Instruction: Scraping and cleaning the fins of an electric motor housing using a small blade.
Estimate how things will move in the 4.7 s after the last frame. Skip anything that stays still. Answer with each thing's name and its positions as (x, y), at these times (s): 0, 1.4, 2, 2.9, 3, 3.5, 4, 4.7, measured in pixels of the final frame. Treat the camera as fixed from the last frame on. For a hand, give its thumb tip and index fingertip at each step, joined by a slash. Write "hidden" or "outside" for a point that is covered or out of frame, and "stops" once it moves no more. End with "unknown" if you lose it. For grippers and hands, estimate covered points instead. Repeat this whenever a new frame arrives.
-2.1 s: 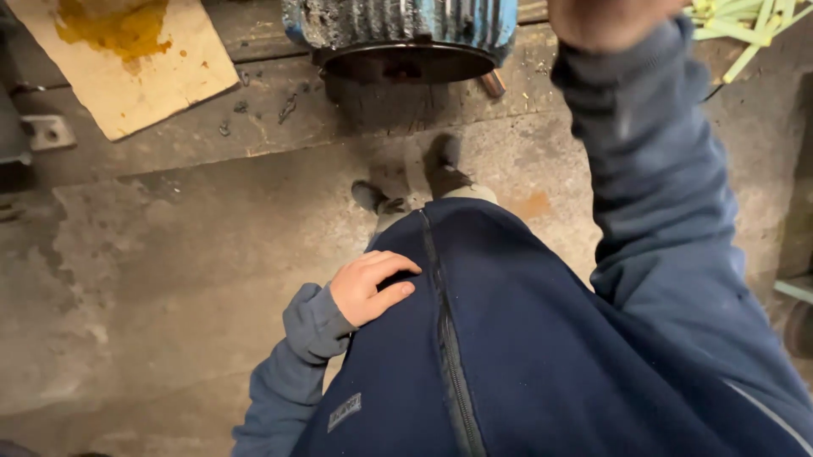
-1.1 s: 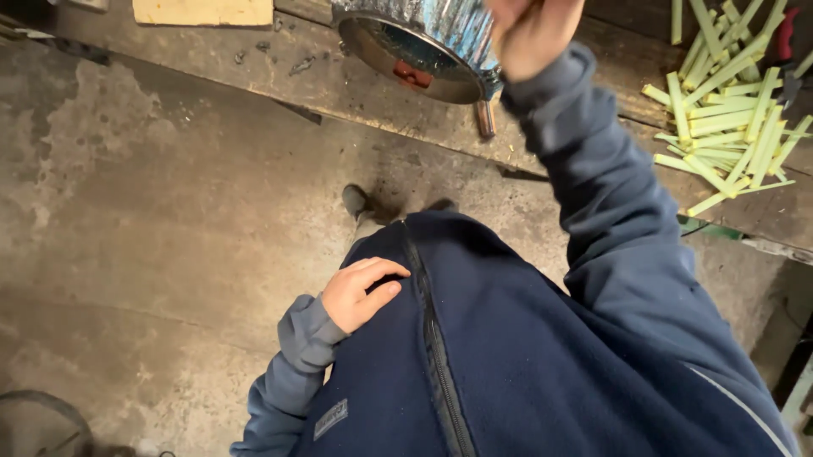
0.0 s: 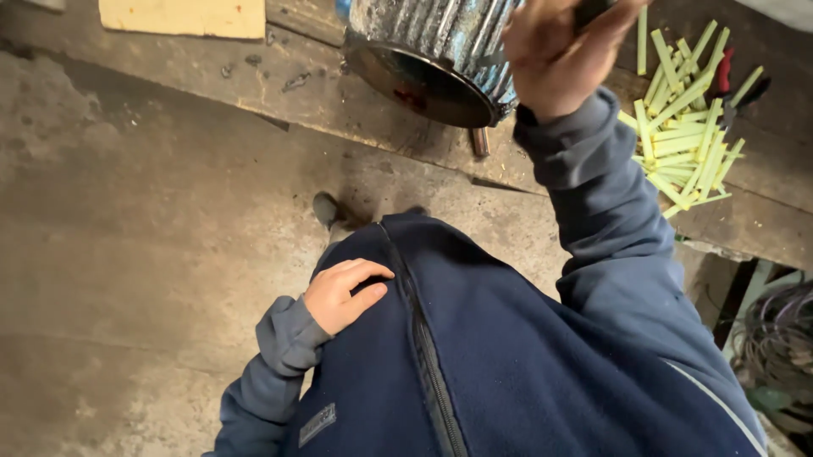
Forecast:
small knife with black handle: (559, 28) outside outside outside outside outside (613, 41) outside
left hand: (380, 290)/(387, 275) (465, 187)/(463, 181) (476, 185)/(472, 181) (471, 187)/(466, 183) (472, 185)/(466, 181) (477, 179)/(472, 178) (446, 196)/(444, 188) (430, 201)/(430, 191)
right hand: outside/(568, 22) outside outside outside outside outside (733, 51)/(617, 80) outside

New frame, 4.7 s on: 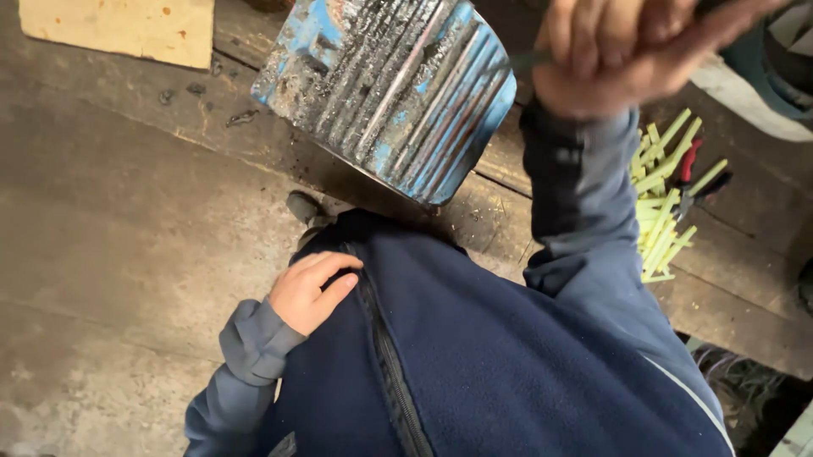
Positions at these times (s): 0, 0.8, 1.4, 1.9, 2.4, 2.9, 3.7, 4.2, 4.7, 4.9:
small knife with black handle: (584, 51) (524, 214) (615, 39) (628, 28) (552, 93) (554, 97) (498, 183) (467, 180) (580, 43) (551, 47)
left hand: (352, 279)/(356, 265) (320, 233)/(323, 223) (239, 282)/(241, 282) (254, 280)/(253, 274) (261, 279)/(260, 273) (265, 270)/(265, 263) (269, 270)/(269, 264) (273, 271)/(273, 266) (277, 278)/(276, 272) (280, 280)/(279, 275)
right hand: (753, 29)/(652, 53) (649, 260)/(550, 250) outside/(651, 13) outside (747, 43)/(597, 95) (752, 30)/(595, 100) (671, 163)/(540, 201) (618, 170)/(502, 200) outside outside/(590, 25)

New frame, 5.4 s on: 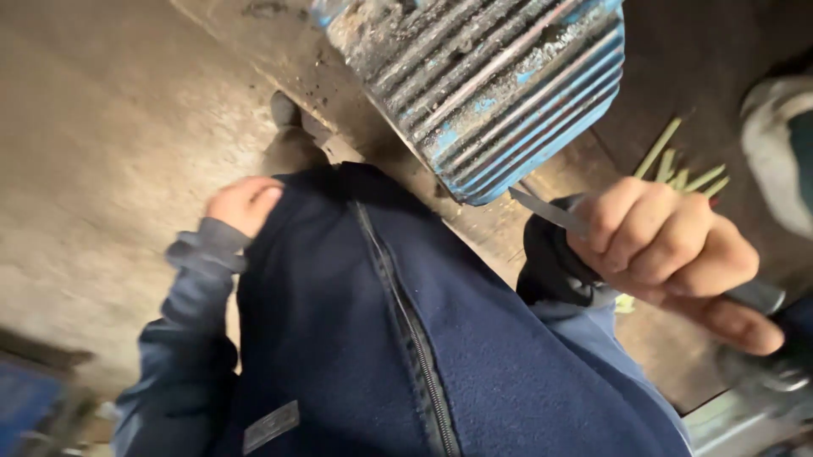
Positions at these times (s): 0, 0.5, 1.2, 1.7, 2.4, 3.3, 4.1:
small knife with black handle: (622, 244) (332, 313) (339, 248) (377, 209) (369, 207) (391, 199) (473, 231)
left hand: (277, 193)/(278, 185) (305, 269)/(358, 258) (339, 238)/(375, 245) (322, 233)/(389, 219) (320, 200)/(380, 204) (324, 196)/(388, 207) (316, 203)/(362, 211)
right hand: (787, 346)/(682, 286) (344, 455)/(322, 346) (312, 279)/(350, 252) (366, 218)/(377, 208) (359, 210)/(369, 210) (372, 213)/(368, 201) (479, 246)/(474, 242)

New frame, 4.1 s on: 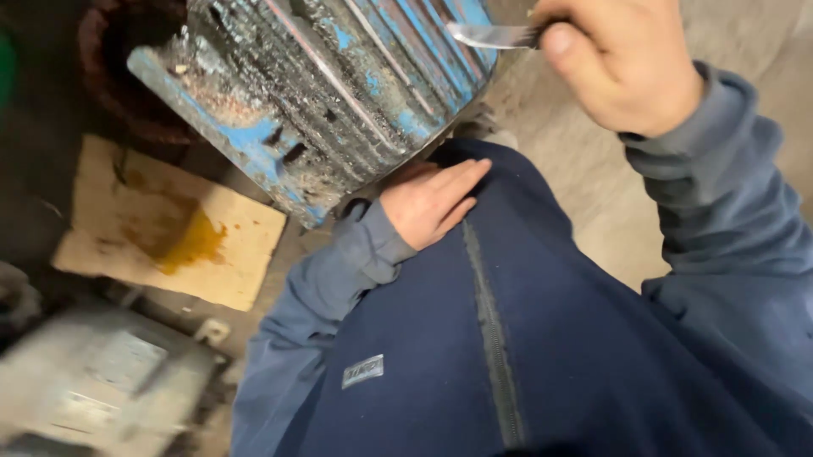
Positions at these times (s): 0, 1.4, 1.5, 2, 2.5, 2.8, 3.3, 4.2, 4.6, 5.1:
small knife with black handle: (533, 37) outside outside outside outside outside (509, 10) (487, 25) (494, 58) (509, 94)
left hand: (471, 203)/(486, 163) (513, 149)/(493, 115) (508, 147)/(487, 119) (504, 152)/(484, 127) (506, 155)/(488, 128) (499, 162)/(481, 137) (497, 163)/(482, 137) (497, 166)/(483, 138) (495, 167)/(482, 139) (484, 164)/(473, 134)
right hand: (554, 32)/(551, 32) outside outside outside outside outside (511, 15)/outside (496, 31)/outside (497, 52)/(542, 8) (514, 109)/(507, 98)

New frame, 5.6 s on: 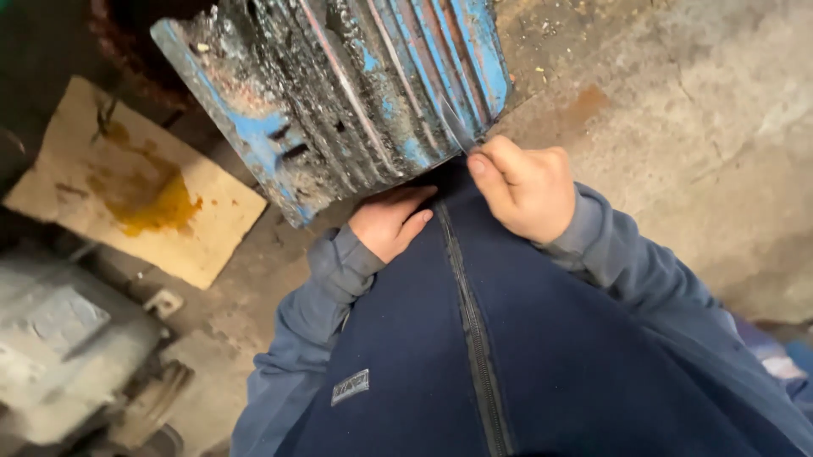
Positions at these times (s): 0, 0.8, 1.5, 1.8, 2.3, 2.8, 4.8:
small knife with black handle: (473, 147) (465, 95) (489, 21) outside outside hidden hidden
left hand: (429, 217)/(433, 189) (414, 227)/(423, 203) (414, 208)/(412, 180) (430, 207)/(421, 184) (455, 198)/(441, 171) (448, 201)/(436, 173) (426, 220)/(416, 194)
right hand: (476, 155)/(482, 157) (458, 105)/(497, 118) (494, 26)/(546, 17) (494, 1)/outside outside (540, 54)/(572, 20) unknown

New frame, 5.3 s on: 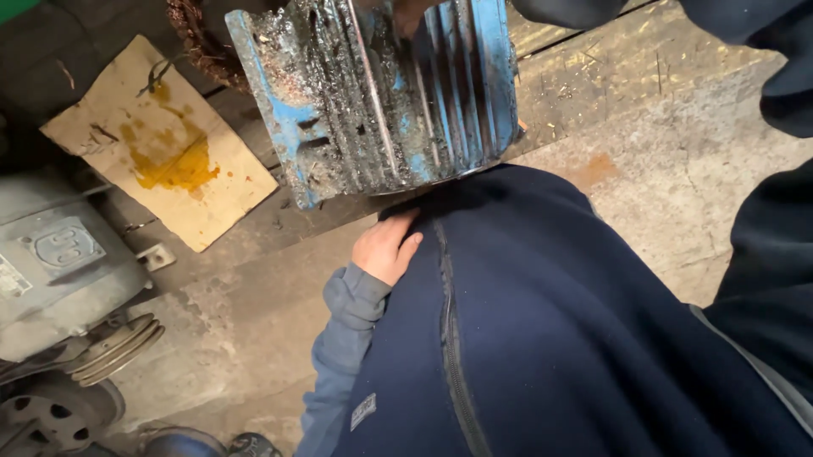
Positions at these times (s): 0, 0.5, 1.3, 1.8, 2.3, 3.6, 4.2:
small knife with black handle: hidden hidden (476, 246) (460, 236) (470, 217) (468, 202) (469, 201)
left hand: (418, 237)/(413, 210) (421, 239)/(418, 213) (461, 229)/(474, 234) (458, 212)/(490, 232) (461, 208)/(495, 228) (456, 195)/(476, 222) (461, 199)/(493, 230)

